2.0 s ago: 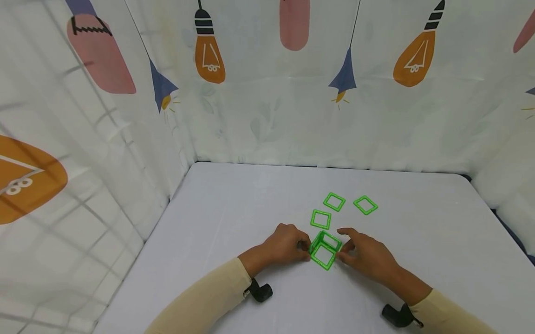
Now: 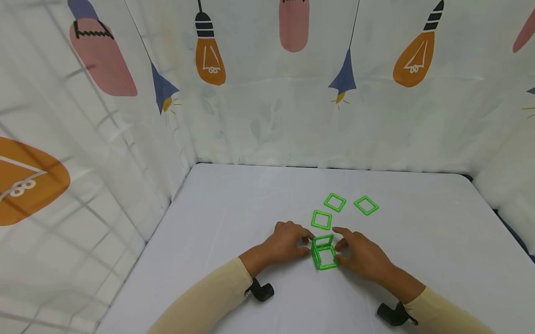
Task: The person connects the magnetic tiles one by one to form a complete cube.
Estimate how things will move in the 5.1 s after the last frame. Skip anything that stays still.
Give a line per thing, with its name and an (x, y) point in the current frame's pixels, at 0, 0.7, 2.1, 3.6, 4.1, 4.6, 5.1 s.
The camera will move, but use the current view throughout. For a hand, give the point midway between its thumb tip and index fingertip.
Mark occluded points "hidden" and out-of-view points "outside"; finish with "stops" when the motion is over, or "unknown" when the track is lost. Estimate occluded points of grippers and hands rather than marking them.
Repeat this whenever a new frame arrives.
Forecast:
left hand: (306, 249) (305, 253) (302, 259) stops
right hand: (328, 247) (326, 248) (325, 230) (321, 218) (320, 221) (321, 221) (326, 222)

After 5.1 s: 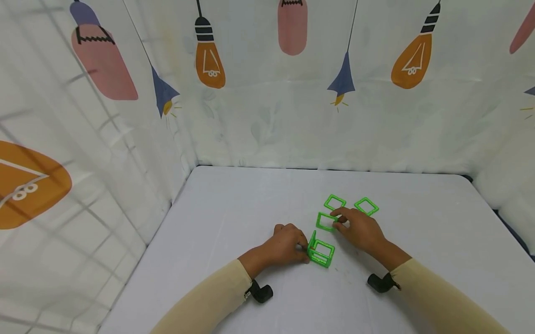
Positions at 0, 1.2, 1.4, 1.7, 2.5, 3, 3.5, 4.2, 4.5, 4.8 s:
green square magnetic tile: (327, 222) (328, 235) (328, 235) (327, 236) (325, 238) stops
right hand: (326, 224) (327, 238) (326, 239) (326, 240) (325, 243) stops

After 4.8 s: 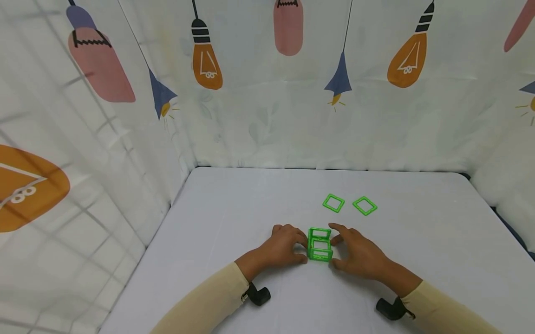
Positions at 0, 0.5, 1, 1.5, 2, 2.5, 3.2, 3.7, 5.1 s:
left hand: (301, 259) (301, 256) (300, 248) (303, 254) (302, 257) stops
right hand: (324, 246) (324, 244) (325, 242) (324, 239) (323, 238) (323, 238) (323, 239) (329, 234) (334, 203)

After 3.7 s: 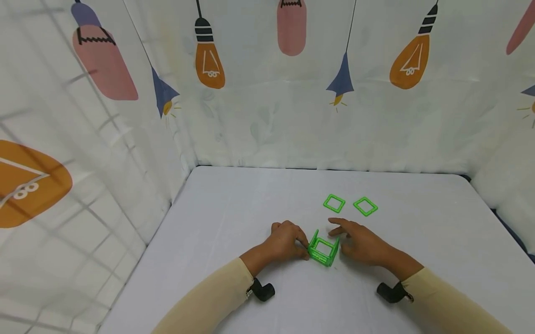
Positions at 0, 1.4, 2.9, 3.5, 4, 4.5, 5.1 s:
green square magnetic tile: (334, 203) (335, 204) (336, 203) (336, 208) (335, 215) (335, 221) (333, 227)
right hand: (330, 234) (335, 203) (333, 206) (334, 209) (334, 216) (335, 224) (333, 230)

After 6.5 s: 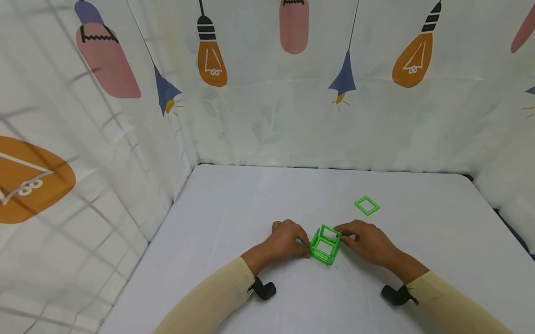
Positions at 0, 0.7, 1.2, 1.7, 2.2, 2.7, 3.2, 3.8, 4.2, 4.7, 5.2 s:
right hand: (332, 238) (332, 240) (331, 239) (330, 244) (324, 255) (324, 254) (326, 254) (350, 216) (360, 208) (363, 208) (365, 207)

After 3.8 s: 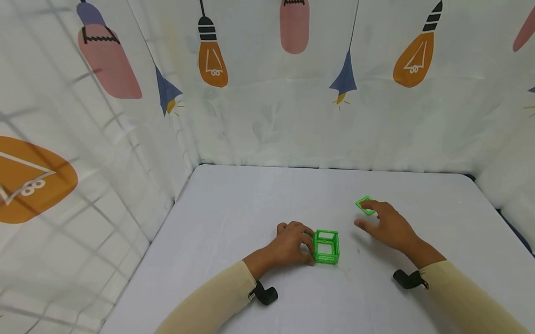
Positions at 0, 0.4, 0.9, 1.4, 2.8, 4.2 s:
green square magnetic tile: (366, 204) (368, 206) (368, 205) (368, 206) (350, 218) (332, 237)
left hand: (307, 264) (307, 265) (307, 265) (307, 265) (307, 262) (307, 253)
right hand: (351, 216) (361, 208) (364, 208) (366, 207) (349, 216) (329, 236)

